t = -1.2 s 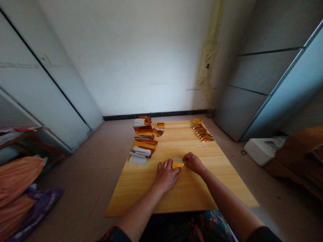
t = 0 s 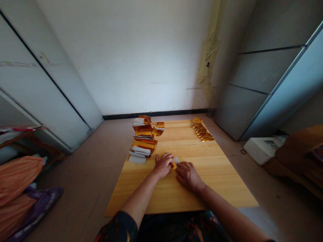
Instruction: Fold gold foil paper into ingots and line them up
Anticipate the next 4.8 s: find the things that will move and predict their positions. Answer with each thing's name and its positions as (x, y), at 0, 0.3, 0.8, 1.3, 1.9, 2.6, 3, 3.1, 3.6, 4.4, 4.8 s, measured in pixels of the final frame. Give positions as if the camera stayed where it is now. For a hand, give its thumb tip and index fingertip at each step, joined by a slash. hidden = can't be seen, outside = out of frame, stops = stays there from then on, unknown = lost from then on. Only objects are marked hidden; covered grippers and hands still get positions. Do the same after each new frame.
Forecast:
left hand: (169, 165)/(173, 167) (168, 165)/(173, 168) (169, 164)/(175, 164) (168, 172)/(174, 170) (168, 172)/(174, 170) (167, 173)/(174, 172) (167, 172)/(173, 174) (167, 172)/(173, 173) (167, 173)/(173, 173) (168, 173)/(174, 175) (166, 174)/(174, 171)
right hand: (177, 175)/(176, 173) (173, 180)/(172, 174) (174, 180)/(172, 173) (178, 175)/(173, 173) (176, 169)/(177, 173) (177, 170)/(175, 171) (176, 167)/(175, 168) stops

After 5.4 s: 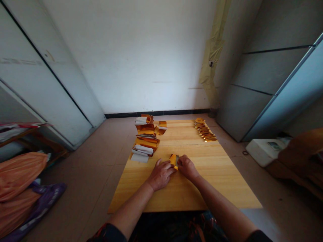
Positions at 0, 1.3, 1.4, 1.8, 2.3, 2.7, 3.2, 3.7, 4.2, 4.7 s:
left hand: (169, 173)/(178, 171) (168, 174)/(175, 171) (168, 174)/(175, 171) (169, 175)/(175, 170) (175, 180)/(180, 169) (181, 178)/(180, 166) (171, 175)/(177, 169) (170, 167)/(173, 163) stops
right hand: (182, 166)/(178, 165) (177, 166)/(176, 163) (177, 166)/(175, 163) (175, 167)/(174, 163) (179, 165)/(176, 162) (182, 166)/(177, 165) (179, 171)/(177, 168) (178, 172)/(177, 167) (175, 170)/(175, 167) (176, 168)/(174, 167)

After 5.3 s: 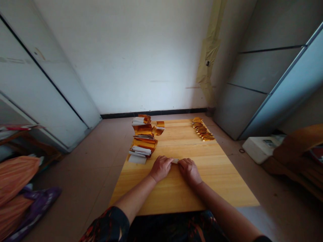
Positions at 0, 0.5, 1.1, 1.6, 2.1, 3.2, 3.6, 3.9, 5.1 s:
right hand: (180, 164)/(179, 166) (182, 161)/(180, 161) (183, 161)/(181, 160) (183, 164)/(180, 166) (182, 165)/(182, 167) (182, 161)/(183, 163) stops

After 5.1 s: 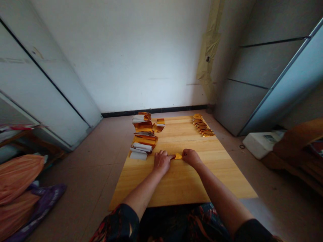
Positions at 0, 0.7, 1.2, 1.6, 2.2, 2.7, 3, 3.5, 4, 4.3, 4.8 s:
gold foil paper piece: (178, 157) (176, 155) (174, 155) (175, 155) (177, 155) (178, 155) (178, 155) (179, 154) (178, 153) (174, 155) (170, 157)
left hand: (169, 158)/(175, 157) (170, 158)/(173, 156) (167, 158)/(173, 154) (168, 158)/(173, 155) (168, 158)/(173, 155) (172, 156)/(175, 159) (174, 156)/(177, 156) (176, 155)/(176, 156) (175, 155)/(176, 156) (170, 157)/(173, 158) (167, 163)/(170, 163)
right hand: (184, 157)/(182, 157) (180, 154)/(179, 155) (171, 157)/(178, 152) (176, 158)/(178, 153) (185, 156)/(184, 155) (182, 155)/(182, 153) (181, 154)/(183, 153) (182, 154)/(186, 153) (179, 151)/(178, 150) (175, 152)/(174, 152) (171, 159)/(173, 153)

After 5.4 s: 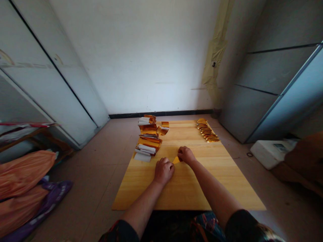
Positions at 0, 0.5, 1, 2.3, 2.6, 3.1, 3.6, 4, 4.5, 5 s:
left hand: (172, 166)/(173, 168) (174, 164)/(175, 163) (174, 161)/(175, 162) (173, 159)/(173, 159) (174, 159)/(174, 160) (174, 160)/(175, 158) (174, 160)/(175, 161) (174, 160)/(174, 162) (173, 159)/(174, 159) (173, 157)/(174, 158)
right hand: (180, 155)/(179, 155) (182, 160)/(180, 160) (181, 163)/(180, 161) (185, 158)/(184, 158) (185, 158)/(185, 159) (189, 159)/(189, 160) (189, 158)/(188, 160) (187, 157)/(187, 159) stops

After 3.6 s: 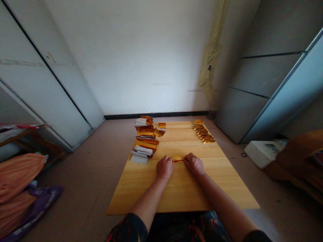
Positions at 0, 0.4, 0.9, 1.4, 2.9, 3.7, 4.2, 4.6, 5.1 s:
gold foil paper piece: (178, 159) (177, 158) (177, 158) (177, 159) (181, 157) (212, 145) stops
left hand: (171, 161)/(171, 162) (171, 161)/(171, 163) (170, 160)/(171, 160) (170, 158)/(171, 159) (176, 161)/(173, 159) (172, 163)/(171, 164) (172, 164)/(171, 164) (172, 164)/(172, 165) (152, 150)/(150, 149)
right hand: (186, 159)/(185, 161) (184, 157)/(183, 160) (184, 158)/(184, 160) (183, 157)/(183, 159) (189, 157)/(187, 158) (219, 147)/(218, 148) (217, 145)/(217, 146) (219, 147)/(219, 145) (186, 157)/(183, 160)

